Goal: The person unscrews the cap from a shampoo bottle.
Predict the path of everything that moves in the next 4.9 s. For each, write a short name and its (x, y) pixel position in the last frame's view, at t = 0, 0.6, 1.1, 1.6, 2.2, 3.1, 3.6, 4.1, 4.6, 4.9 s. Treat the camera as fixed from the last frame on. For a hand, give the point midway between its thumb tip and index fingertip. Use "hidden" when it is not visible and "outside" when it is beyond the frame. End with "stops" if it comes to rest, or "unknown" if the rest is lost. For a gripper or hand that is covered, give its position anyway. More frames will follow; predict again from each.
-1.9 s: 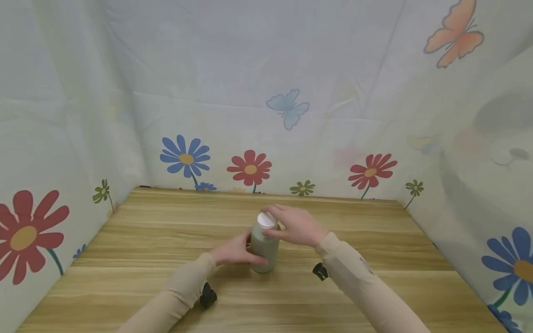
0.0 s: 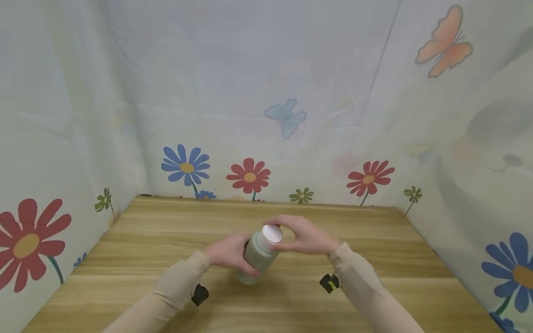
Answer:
right hand: (262, 235) (267, 225) (267, 233) (267, 235) (261, 235) (260, 235) (262, 236) (261, 240) (265, 237) (265, 238)

